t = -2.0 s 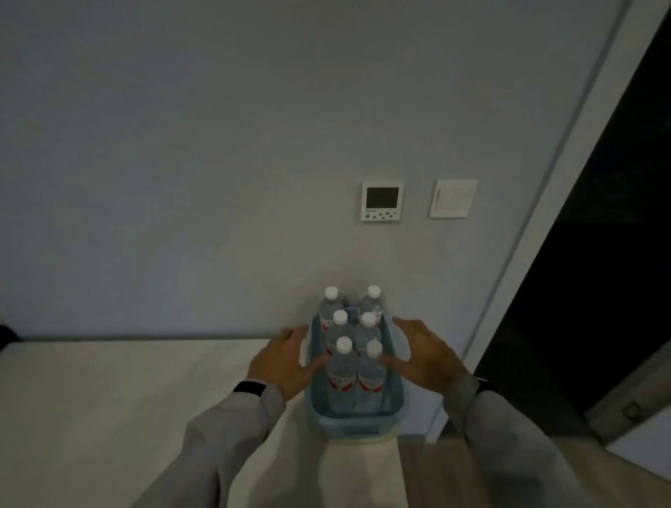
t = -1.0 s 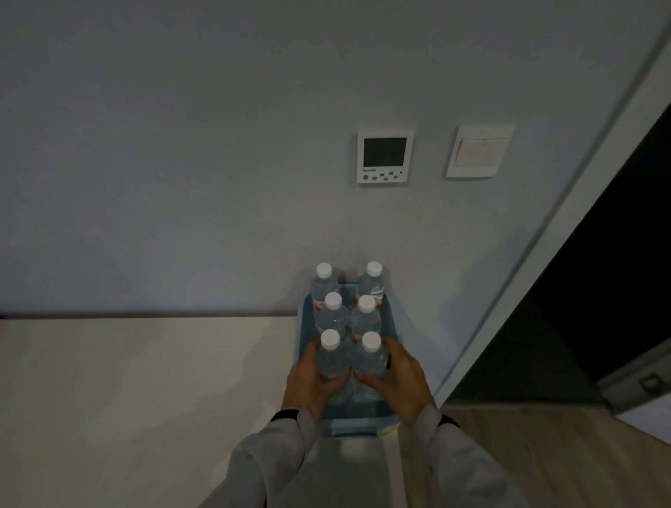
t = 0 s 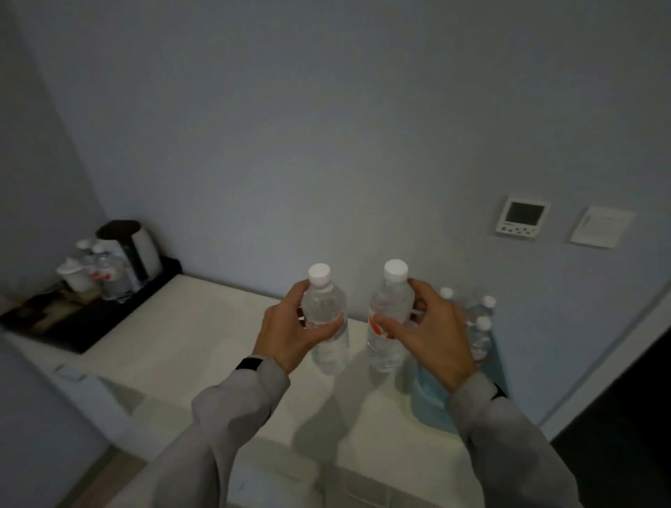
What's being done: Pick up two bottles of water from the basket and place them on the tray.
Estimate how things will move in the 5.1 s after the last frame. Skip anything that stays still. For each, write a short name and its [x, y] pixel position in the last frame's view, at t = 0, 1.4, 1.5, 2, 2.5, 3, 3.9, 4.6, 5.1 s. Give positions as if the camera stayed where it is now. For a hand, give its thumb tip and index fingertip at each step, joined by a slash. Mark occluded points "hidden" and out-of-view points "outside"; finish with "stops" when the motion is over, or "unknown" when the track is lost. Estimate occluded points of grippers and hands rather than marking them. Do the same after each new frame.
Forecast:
clear water bottle with white cap: [326, 320] outside outside outside [26, 262] [46, 261] [42, 263] [47, 267] [47, 267]
clear water bottle with white cap: [390, 317] outside outside [17, 255] [55, 270] [68, 269] [59, 270] stops
left hand: [345, 322]/[324, 287] outside outside [8, 261]/[14, 240] [43, 271]/[54, 252] [65, 268]/[68, 258] [59, 261]/[72, 255] [68, 265]/[72, 259] [68, 266]/[70, 258]
right hand: [376, 322]/[394, 285] outside outside [20, 262]/[44, 244] [53, 272]/[79, 263] [64, 270]/[94, 265] [60, 269]/[89, 266] [67, 266]/[83, 266] [67, 266]/[84, 267]

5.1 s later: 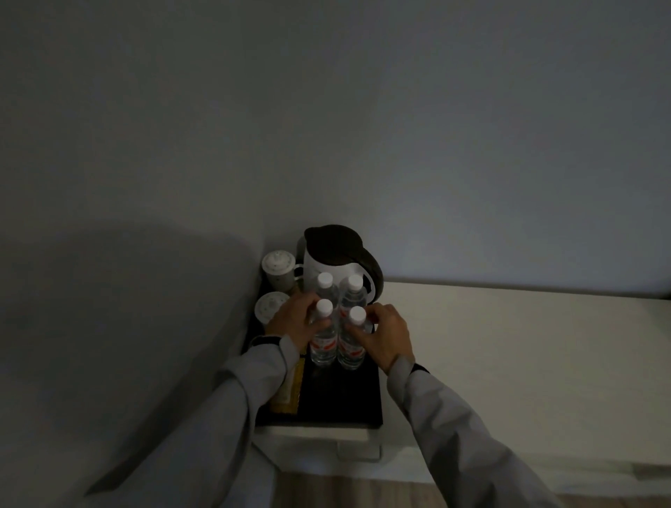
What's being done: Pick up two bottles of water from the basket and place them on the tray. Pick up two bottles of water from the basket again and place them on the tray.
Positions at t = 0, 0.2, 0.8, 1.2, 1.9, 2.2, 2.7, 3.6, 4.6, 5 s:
left hand: [331, 322]/[324, 308] [330, 323]/[322, 309] [328, 322]/[323, 304] [329, 323]/[324, 305] [329, 320]/[321, 302] [328, 320]/[318, 299] [328, 322]/[322, 303] [326, 329]/[321, 306] [329, 299]/[320, 280] [417, 259]/[404, 193]
right hand: [349, 324]/[362, 318] [350, 324]/[361, 318] [346, 327]/[354, 309] [345, 332]/[352, 312] [345, 330]/[354, 307] [344, 330]/[352, 306] [344, 330]/[353, 311] [347, 327]/[354, 306] [358, 311]/[371, 288] [476, 280]/[514, 225]

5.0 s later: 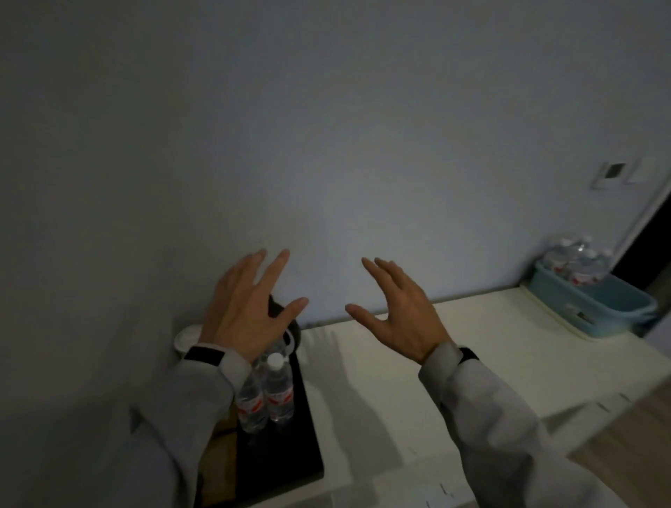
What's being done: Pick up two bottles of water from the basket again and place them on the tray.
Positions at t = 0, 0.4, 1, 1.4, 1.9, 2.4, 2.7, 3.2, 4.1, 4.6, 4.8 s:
clear water bottle with white cap: hidden [583, 273] [583, 273] [583, 273] [583, 273] [584, 269] [579, 271] [590, 262] [592, 306] [496, 415] [408, 423]
clear water bottle with white cap: hidden [597, 273] [597, 273] [597, 273] [597, 273] [597, 269] [595, 270] [607, 262] [608, 279] [512, 345] [442, 356]
left hand: [303, 300]/[283, 250] [465, 275]/[443, 218] outside/[650, 216] outside/[663, 196] [642, 241]/[618, 223] [608, 267]/[581, 257] [602, 267]/[575, 257] [614, 257]/[588, 248] [629, 296]/[592, 278] [546, 397]/[486, 381] [448, 406]/[396, 386]
right hand: [350, 305]/[368, 258] [531, 281]/[549, 231] outside outside [667, 240]/[659, 223] [611, 267]/[600, 253] [605, 266]/[595, 253] [617, 259]/[609, 245] [632, 284]/[614, 255] [541, 358]/[520, 320] [467, 369]/[439, 325]

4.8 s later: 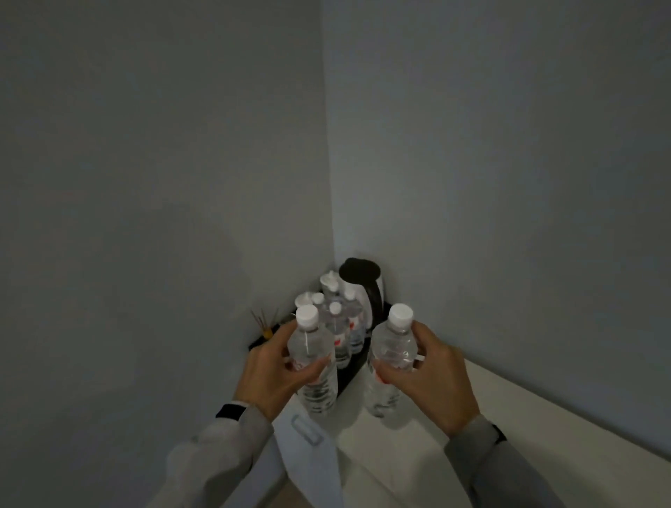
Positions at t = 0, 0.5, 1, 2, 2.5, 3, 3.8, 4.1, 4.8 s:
clear water bottle with white cap: [313, 360] [290, 318] [295, 334] [301, 335] stops
clear water bottle with white cap: [391, 360] [341, 326] [324, 348] [322, 349] [320, 353] [322, 353] [321, 349] stops
left hand: [327, 361]/[311, 320] [293, 316]/[292, 287] [293, 332]/[300, 310] [305, 334]/[308, 308] [298, 330]/[306, 316] [301, 323]/[307, 315] stops
right hand: [375, 366]/[391, 324] [319, 318]/[341, 292] [301, 334]/[332, 319] [303, 331]/[327, 324] [304, 336]/[324, 327] [313, 337]/[326, 328] [312, 328]/[324, 325] stops

